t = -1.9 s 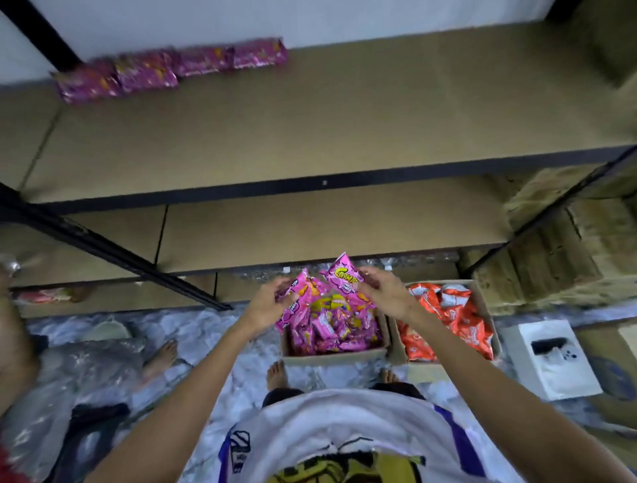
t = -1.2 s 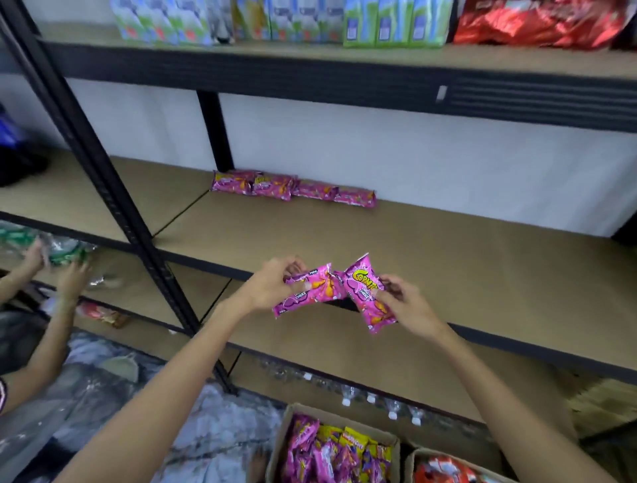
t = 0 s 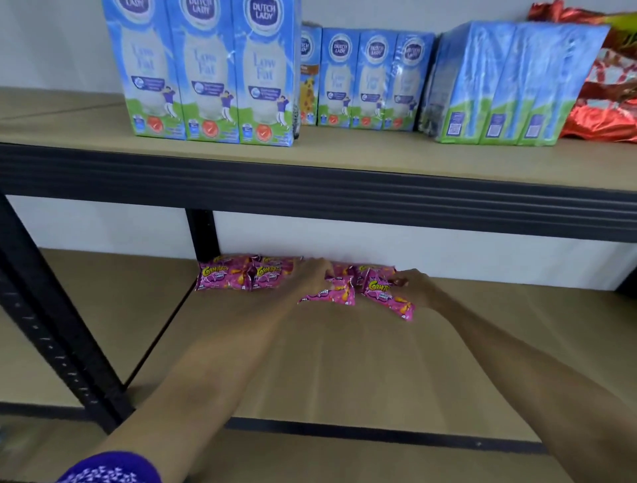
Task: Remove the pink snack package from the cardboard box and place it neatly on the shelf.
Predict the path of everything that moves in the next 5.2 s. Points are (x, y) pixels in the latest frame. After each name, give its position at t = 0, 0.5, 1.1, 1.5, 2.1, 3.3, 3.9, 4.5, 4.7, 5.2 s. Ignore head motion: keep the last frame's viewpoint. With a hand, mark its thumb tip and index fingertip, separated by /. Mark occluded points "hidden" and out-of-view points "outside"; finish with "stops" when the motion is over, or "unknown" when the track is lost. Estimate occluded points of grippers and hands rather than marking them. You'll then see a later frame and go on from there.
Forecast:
pink snack package: (329, 291) (337, 285) (338, 283) (339, 282) (328, 278) (334, 287) stops
pink snack package: (386, 293) (386, 292) (380, 286) (378, 282) (382, 283) (386, 287) stops
left hand: (336, 287)/(330, 275) (336, 280)/(336, 269) (335, 281)/(338, 265) (334, 290)/(336, 268) (335, 298)/(333, 287) outside outside outside outside outside
right hand: (390, 290)/(385, 280) (386, 288)/(378, 277) (385, 277)/(382, 269) (384, 288)/(377, 274) (377, 303)/(374, 285) outside outside outside outside outside

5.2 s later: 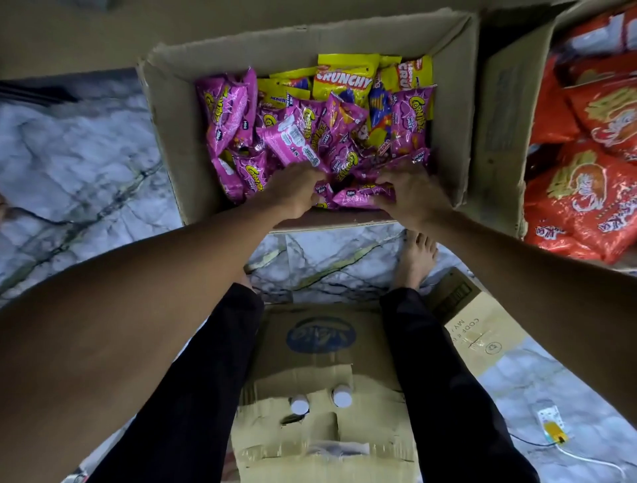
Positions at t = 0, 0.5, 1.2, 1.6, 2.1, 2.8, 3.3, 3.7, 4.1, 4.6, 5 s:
pink snack package: (320, 193) (312, 169) (284, 219) (145, 378) hidden hidden hidden hidden hidden hidden hidden
pink snack package: (362, 195) (369, 180) (346, 211) (442, 306) hidden hidden hidden hidden hidden hidden hidden
left hand: (321, 199)/(322, 175) (313, 153)/(301, 153) (295, 191)/(287, 178) (9, 280)/(73, 207) unknown
right hand: (371, 201)/(380, 184) (383, 179)/(390, 173) (314, 222)/(370, 165) unknown

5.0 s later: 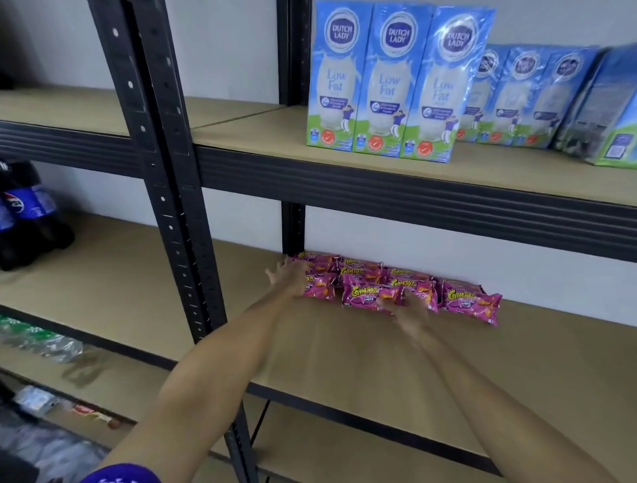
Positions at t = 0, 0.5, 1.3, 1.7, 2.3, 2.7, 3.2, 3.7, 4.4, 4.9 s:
pink snack package: (370, 294) (364, 291) stops
left hand: (290, 284)/(308, 270) (290, 283)/(302, 261) (316, 278)/(299, 272) (316, 279)/(303, 281) (386, 309)/(382, 321) (525, 421)/(513, 449) outside outside outside outside
right hand: (372, 301)/(383, 303) (368, 296)/(383, 302) (366, 293)/(372, 275) (368, 295)/(365, 286) (419, 316)/(412, 317) (543, 421)/(560, 456) outside outside outside outside

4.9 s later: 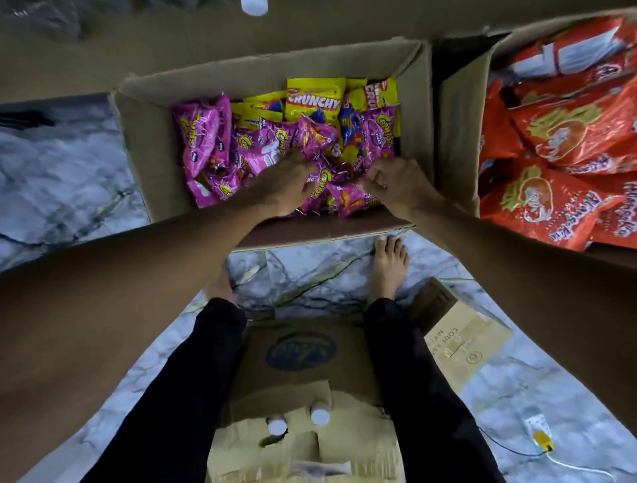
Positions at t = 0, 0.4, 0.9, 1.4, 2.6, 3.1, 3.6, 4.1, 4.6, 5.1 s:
pink snack package: hidden hidden (285, 140) (293, 167) hidden hidden hidden hidden hidden hidden
left hand: (314, 182)/(314, 171) (319, 176)/(337, 154) (296, 147)/(284, 130) (298, 171)/(286, 142) unknown
right hand: (361, 185)/(370, 187) (372, 175)/(384, 181) (366, 175)/(398, 187) (348, 176)/(377, 186) unknown

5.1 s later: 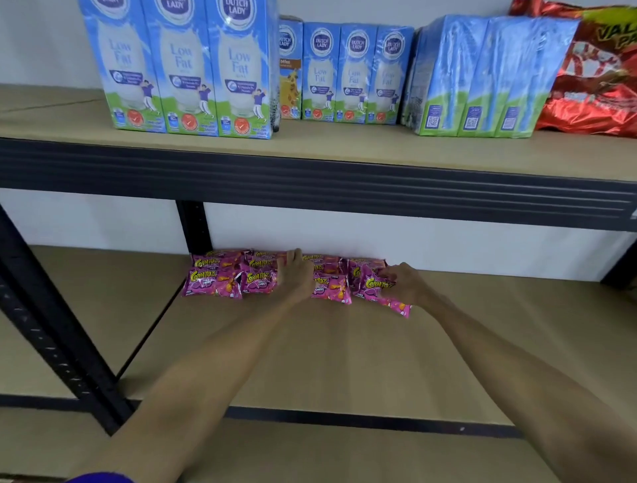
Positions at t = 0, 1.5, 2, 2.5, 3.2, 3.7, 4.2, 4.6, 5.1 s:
left hand: (314, 282)/(306, 274) (321, 290)/(319, 280) (363, 314)/(359, 313) (425, 414)/(422, 436) outside outside outside outside outside
right hand: (385, 298)/(383, 282) (366, 304)/(369, 294) (395, 319)/(394, 318) (453, 404)/(460, 429) outside outside outside outside outside

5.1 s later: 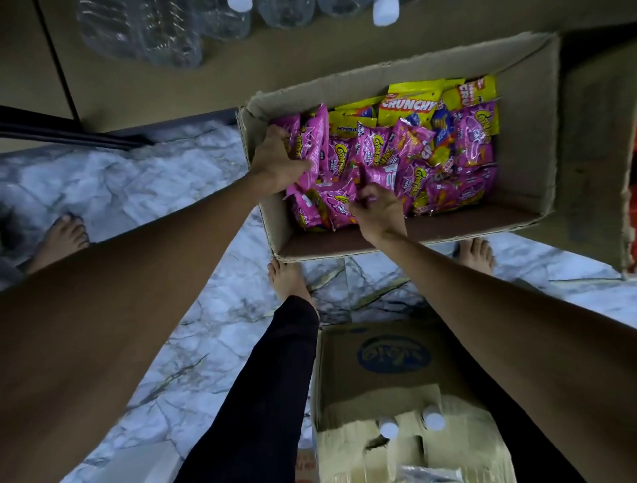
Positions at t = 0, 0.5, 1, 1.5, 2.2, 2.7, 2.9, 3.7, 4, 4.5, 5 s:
pink snack package: (311, 147) (331, 225) hidden hidden hidden hidden hidden hidden hidden hidden hidden
pink snack package: (339, 202) (390, 241) hidden hidden hidden hidden hidden hidden hidden hidden hidden
left hand: (308, 162)/(286, 138) (356, 242)/(308, 193) unknown
right hand: (348, 204)/(355, 204) (400, 207)/(408, 189) unknown

